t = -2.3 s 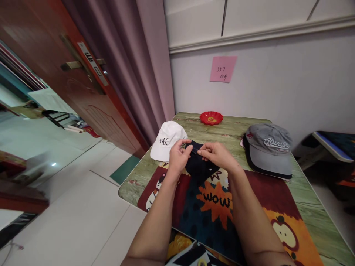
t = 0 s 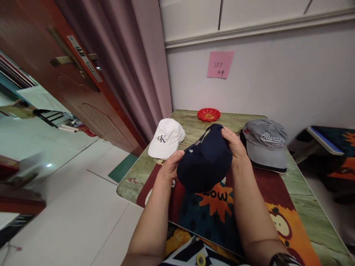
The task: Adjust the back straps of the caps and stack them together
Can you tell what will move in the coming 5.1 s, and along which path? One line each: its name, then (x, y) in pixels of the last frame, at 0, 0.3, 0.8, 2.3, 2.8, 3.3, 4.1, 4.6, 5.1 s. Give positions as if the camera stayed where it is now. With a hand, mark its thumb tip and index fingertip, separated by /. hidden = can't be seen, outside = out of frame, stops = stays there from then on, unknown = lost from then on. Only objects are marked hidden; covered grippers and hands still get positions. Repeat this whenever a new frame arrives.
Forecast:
navy blue cap: (205, 160) (197, 157) (199, 146) (265, 133) (259, 129) stops
white cap with CK logo: (166, 137) (166, 137) (166, 137) (166, 137) (166, 137) (166, 137) (169, 123) (203, 151) (206, 134)
right hand: (220, 131)/(216, 128) (215, 134)/(209, 133) (216, 133)/(215, 128) (283, 153)/(285, 153) (260, 139)/(293, 137) (255, 145)/(292, 137) (208, 138)/(211, 135) (215, 121)/(210, 122) (232, 111)/(231, 115)

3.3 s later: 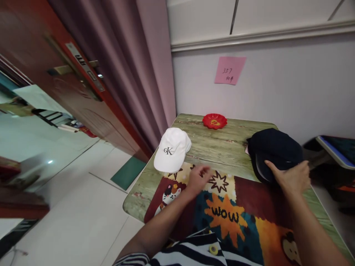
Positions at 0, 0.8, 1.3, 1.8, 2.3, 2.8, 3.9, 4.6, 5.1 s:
navy blue cap: (275, 151) (280, 158) stops
white cap with CK logo: (171, 149) (179, 140) (217, 172) (221, 155) (211, 167) (211, 169) (207, 167) (205, 164) (204, 164)
left hand: (209, 171)/(208, 168) (169, 131)/(167, 136) (184, 145)/(192, 150) (200, 144)/(201, 141) (204, 157)/(204, 156) (200, 158)/(203, 154) (211, 166)/(207, 163) (199, 160)/(197, 161) (202, 161)/(199, 162)
right hand: (269, 162)/(311, 157) (223, 160)/(224, 153) (232, 143)/(226, 142) (253, 135)/(249, 136) (229, 164)/(224, 165) (224, 173)/(225, 174) (210, 161)/(210, 165) (211, 162)/(210, 166) (208, 164)/(207, 167)

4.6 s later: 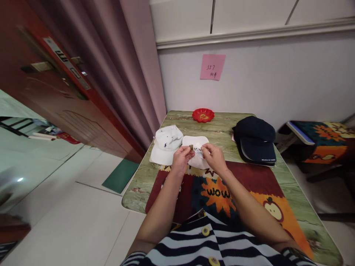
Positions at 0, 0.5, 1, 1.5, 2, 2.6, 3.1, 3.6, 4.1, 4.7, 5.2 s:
left hand: (192, 147)/(190, 150) (195, 148)/(192, 150) (196, 148)/(194, 147) (196, 149)/(195, 148) (196, 148)/(193, 149) (198, 150)/(197, 149) (199, 150)/(197, 149) (197, 150)/(196, 149) (191, 146)/(190, 144) (199, 152)/(197, 153) (191, 155)/(191, 151)
right hand: (203, 148)/(202, 152) (200, 150)/(199, 153) (201, 150)/(200, 151) (202, 149)/(202, 153) (200, 150)/(199, 153) (202, 152)/(201, 156) (205, 152)/(205, 154) (205, 152)/(205, 154) (207, 151)/(205, 154) (209, 155)/(209, 157) (214, 160)/(211, 156)

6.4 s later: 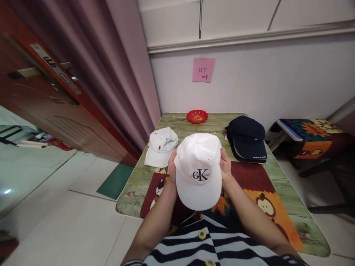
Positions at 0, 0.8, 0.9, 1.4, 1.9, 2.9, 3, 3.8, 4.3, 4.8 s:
white cap with CK logo: (199, 170) (211, 172) (208, 172) (238, 125) (250, 135) (252, 138) stops
white cap with small polo logo: (161, 146) (161, 146) (161, 146) (161, 146) (161, 146) (159, 144) (159, 144) (160, 142) (180, 140) (199, 157)
right hand: (221, 148)/(204, 148) (234, 150)/(205, 148) (230, 155)/(208, 159) (257, 137)/(257, 132) (263, 144)/(279, 143) (210, 154)/(218, 141) (206, 154)/(214, 141) (189, 142)/(189, 143) (198, 133)/(187, 135) (220, 132)/(202, 128)

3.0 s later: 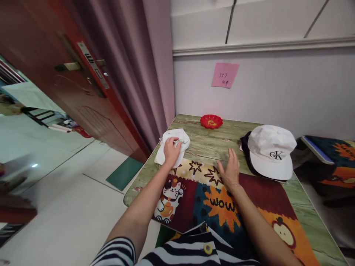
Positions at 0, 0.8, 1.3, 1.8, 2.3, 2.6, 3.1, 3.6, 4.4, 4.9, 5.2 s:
white cap with small polo logo: (172, 143) (173, 142) (195, 143) (214, 163) (219, 144) (209, 162) (208, 164) (208, 164) (214, 166) stops
left hand: (181, 143)/(180, 141) (171, 136)/(171, 138) (193, 139)/(193, 141) unknown
right hand: (219, 161)/(229, 149) (203, 145)/(202, 146) (215, 138)/(202, 138) (240, 140)/(219, 133) (240, 137)/(235, 134) (221, 164)/(220, 162) (212, 158)/(214, 160) (216, 161)/(218, 163) (224, 153)/(221, 150) (216, 157)/(217, 159) (215, 156)/(214, 158)

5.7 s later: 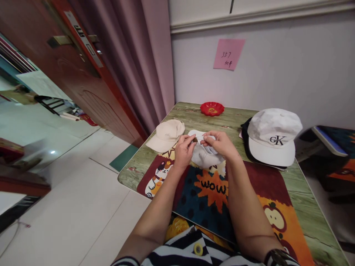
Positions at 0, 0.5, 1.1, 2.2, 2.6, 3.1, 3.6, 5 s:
left hand: (195, 143)/(197, 135) (194, 142)/(194, 138) (194, 142)/(190, 140) (197, 143)/(195, 141) (198, 143)/(195, 141) (199, 143)/(197, 141) (202, 139)/(201, 134) (198, 144)/(198, 145)
right hand: (203, 137)/(202, 138) (201, 138)/(201, 139) (200, 140)/(199, 143) (201, 144)/(200, 146) (203, 143)/(203, 146) (205, 145)/(205, 147) (207, 139)/(207, 146) (213, 159)/(209, 151)

